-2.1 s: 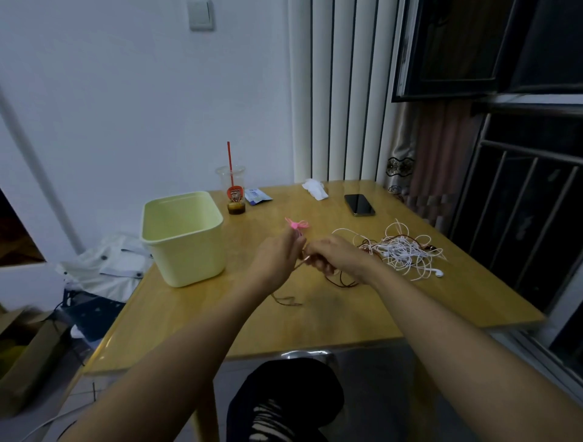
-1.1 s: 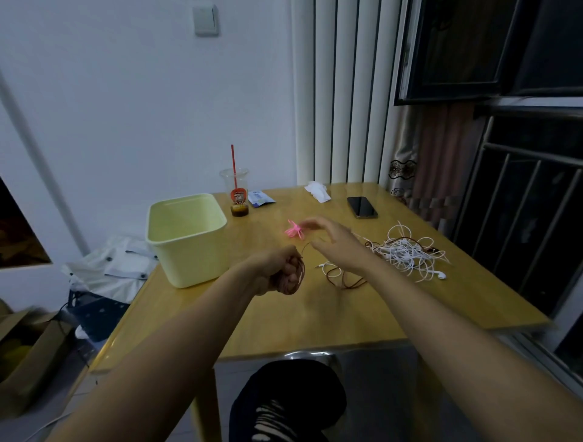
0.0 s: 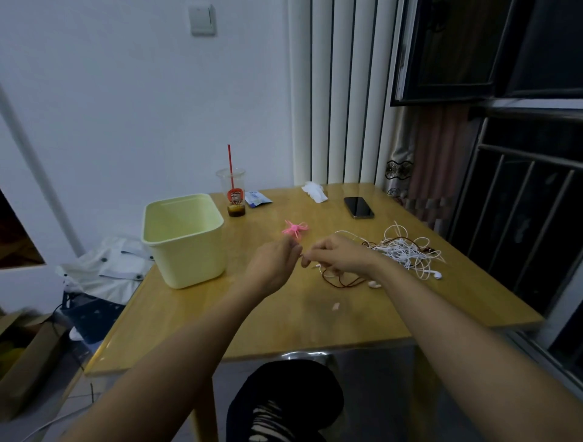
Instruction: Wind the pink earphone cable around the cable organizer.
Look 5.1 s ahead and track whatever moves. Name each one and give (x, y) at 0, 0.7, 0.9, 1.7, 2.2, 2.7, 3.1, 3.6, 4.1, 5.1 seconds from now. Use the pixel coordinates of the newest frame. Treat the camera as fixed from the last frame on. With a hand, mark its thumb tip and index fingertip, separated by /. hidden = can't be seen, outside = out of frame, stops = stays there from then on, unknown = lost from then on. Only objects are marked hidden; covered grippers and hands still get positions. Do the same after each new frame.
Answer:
pink earphones: (302, 256) (294, 241) (290, 246) (291, 241) (300, 249) (296, 250) (292, 247) (288, 249) (290, 257) (279, 235)
left hand: (300, 241)/(295, 254) (280, 219)/(288, 237) (282, 223)/(285, 240) (286, 219)/(289, 237) (293, 224)/(301, 242) (290, 229)/(302, 245) (282, 225)/(292, 240) (271, 235)/(281, 258) (295, 230)/(292, 251) (276, 225)/(282, 235)
right hand: (304, 254)/(303, 268) (305, 248)/(289, 250) (298, 236)/(284, 250) (297, 238)/(289, 248) (304, 239)/(293, 245) (293, 248)/(291, 247) (292, 243)/(288, 251) (297, 238)/(290, 255) (291, 243)/(290, 252) (292, 219)/(292, 225)

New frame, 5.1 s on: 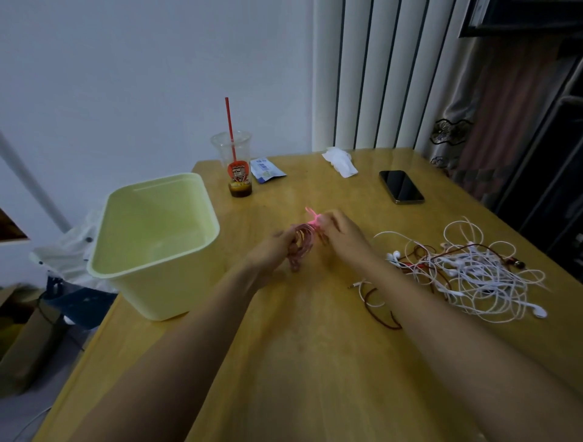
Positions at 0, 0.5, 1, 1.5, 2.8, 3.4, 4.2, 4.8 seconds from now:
pink earphones: (301, 242) (280, 225) (287, 236) (308, 244) (307, 246) (292, 248) (287, 255) (304, 289)
single pink cable organizer: hidden hidden hidden hidden (319, 232) (304, 232) (300, 235) (319, 257)
bunch of pink cable organizers: (315, 220) (315, 227) (326, 237) (331, 240) (359, 243) (357, 252) (344, 275) (344, 275)
left hand: (297, 225)/(305, 242) (277, 222)/(277, 227) (292, 231)/(299, 245) (316, 228)/(317, 240) (320, 235)/(322, 247) (308, 234)/(304, 247) (306, 240)/(297, 254) (322, 261)/(329, 271)
right hand: (318, 215)/(316, 220) (317, 225)/(323, 227) (338, 233)/(327, 232) (336, 228)/(334, 237) (347, 233)/(344, 231) (353, 245)/(359, 229) (338, 258)/(328, 244) (312, 273)/(314, 255)

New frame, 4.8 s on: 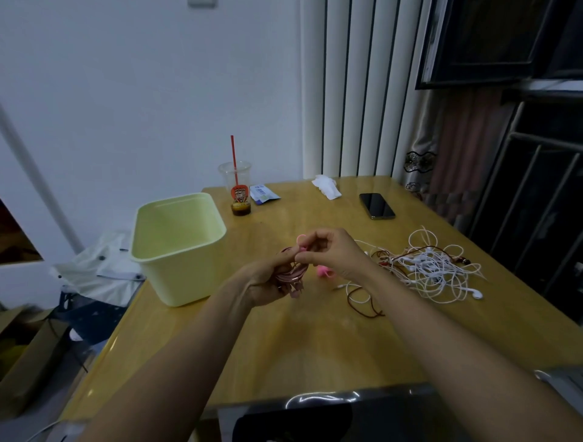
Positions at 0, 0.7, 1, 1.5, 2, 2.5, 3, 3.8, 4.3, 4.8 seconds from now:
pink earphones: (291, 273) (295, 281) (302, 283) (322, 290) (315, 284) (315, 285) (324, 281) (329, 279) (327, 273) (326, 274)
single pink cable organizer: (302, 248) (318, 265) (320, 268) hidden hidden hidden (326, 266) (329, 263) (317, 252) (315, 248)
left hand: (304, 250)/(310, 261) (317, 272)/(306, 278) (320, 269)/(312, 281) (332, 267)/(330, 288) (319, 255)/(313, 281) (315, 250)/(309, 276) (316, 254)/(318, 268) (337, 263)/(334, 261) (324, 248)/(319, 256) (320, 242)/(318, 248)
right hand: (297, 260)/(298, 246) (320, 261)/(317, 246) (316, 272)/(320, 269) (318, 268)/(317, 267) (319, 281)/(312, 281) (316, 280)/(311, 278) (328, 274)/(323, 273) (331, 267)/(336, 270) (338, 250)/(332, 242) (323, 263)/(325, 254)

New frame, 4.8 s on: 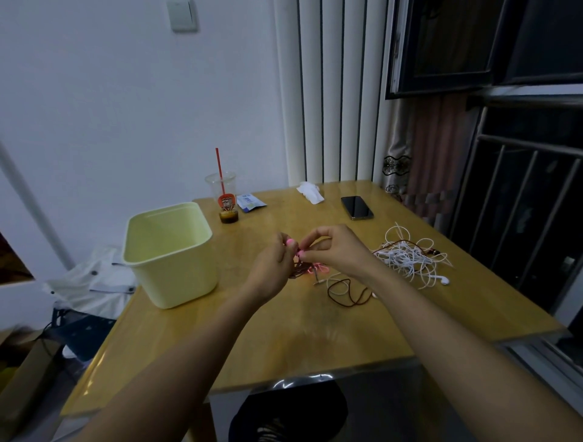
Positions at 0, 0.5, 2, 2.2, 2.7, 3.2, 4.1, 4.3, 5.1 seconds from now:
pink earphones: (303, 266) (305, 267) (301, 274) (300, 271) (297, 271) (292, 273) (295, 273) (294, 274) (295, 281)
single pink cable organizer: (291, 243) (297, 243) (299, 257) (300, 250) (294, 250) (292, 250) (292, 246) (293, 249) (298, 259)
left hand: (296, 238)/(295, 243) (300, 238)/(301, 243) (303, 252)/(304, 261) (304, 250)/(305, 261) (298, 250)/(295, 256) (297, 252)/(291, 257) (297, 248)/(292, 258) (297, 250)/(290, 259) (301, 264)/(292, 259)
right hand: (299, 257)/(301, 248) (303, 259)/(307, 256) (308, 260)/(305, 254) (306, 245)/(308, 237) (296, 242)/(302, 237) (297, 247)/(293, 241) (294, 245)/(292, 247) (298, 248)/(294, 250) (296, 255)/(296, 264)

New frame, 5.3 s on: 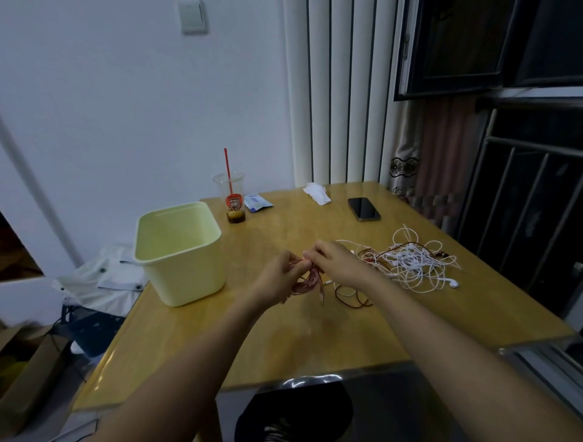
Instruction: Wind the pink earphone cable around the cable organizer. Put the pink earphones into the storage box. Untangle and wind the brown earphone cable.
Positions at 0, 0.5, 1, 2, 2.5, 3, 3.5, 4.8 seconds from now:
pink earphones: (306, 280) (310, 270) (299, 262) (189, 231) (187, 241) (185, 252) (183, 262) hidden
single pink cable organizer: (305, 260) (311, 263) (303, 239) (196, 216) hidden hidden hidden hidden
bunch of pink cable organizers: (323, 266) (323, 266) (323, 266) (323, 266) (323, 266) (319, 267) (318, 261) (274, 243)
brown earphones: (355, 293) (355, 293) (355, 293) (355, 293) (355, 293) (355, 293) (355, 293) (362, 278)
left hand: (310, 261)/(300, 267) (308, 255)/(301, 265) (301, 241)/(300, 252) (198, 251)/(195, 242) (198, 248)/(184, 250) (295, 272)/(293, 265) (318, 261)/(319, 257) (321, 279)/(324, 278)
right hand: (303, 250)/(307, 262) (315, 238)/(317, 244) (299, 252)/(294, 252) (188, 224)/(200, 218) (208, 254)/(202, 252) (330, 264)/(323, 264) (335, 261)/(325, 246) (369, 291)/(362, 285)

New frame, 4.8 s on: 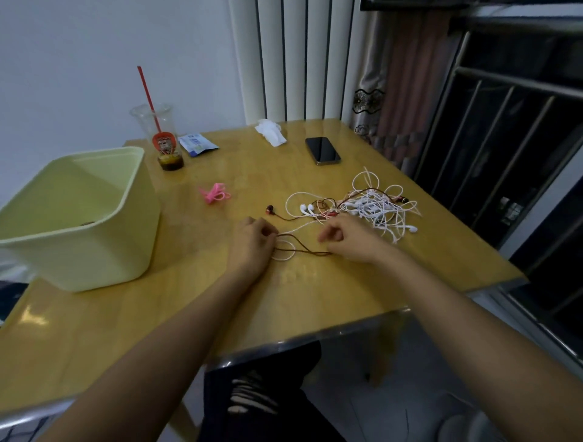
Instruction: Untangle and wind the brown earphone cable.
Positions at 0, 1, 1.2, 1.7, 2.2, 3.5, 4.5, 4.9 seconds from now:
brown earphones: (305, 248) (302, 234) (284, 251) (259, 272) (260, 269) (245, 221) (265, 222) (236, 226)
tangled white earphones: (372, 209) (372, 209) (375, 208) (371, 210) (365, 214) (375, 215) (385, 220) (377, 221)
left hand: (271, 234)/(275, 233) (278, 196)/(285, 192) (222, 196)/(229, 186) (217, 220)/(211, 237) (298, 235)/(294, 234) (215, 212)/(206, 206) (243, 191)/(249, 196) (214, 188)/(219, 192)
right hand: (324, 245)/(317, 239) (314, 240)/(315, 241) (338, 219)/(340, 220) (312, 233)/(312, 236) (300, 242)/(300, 234) (298, 211)/(298, 222) (345, 213)/(341, 207) (307, 216)/(304, 222)

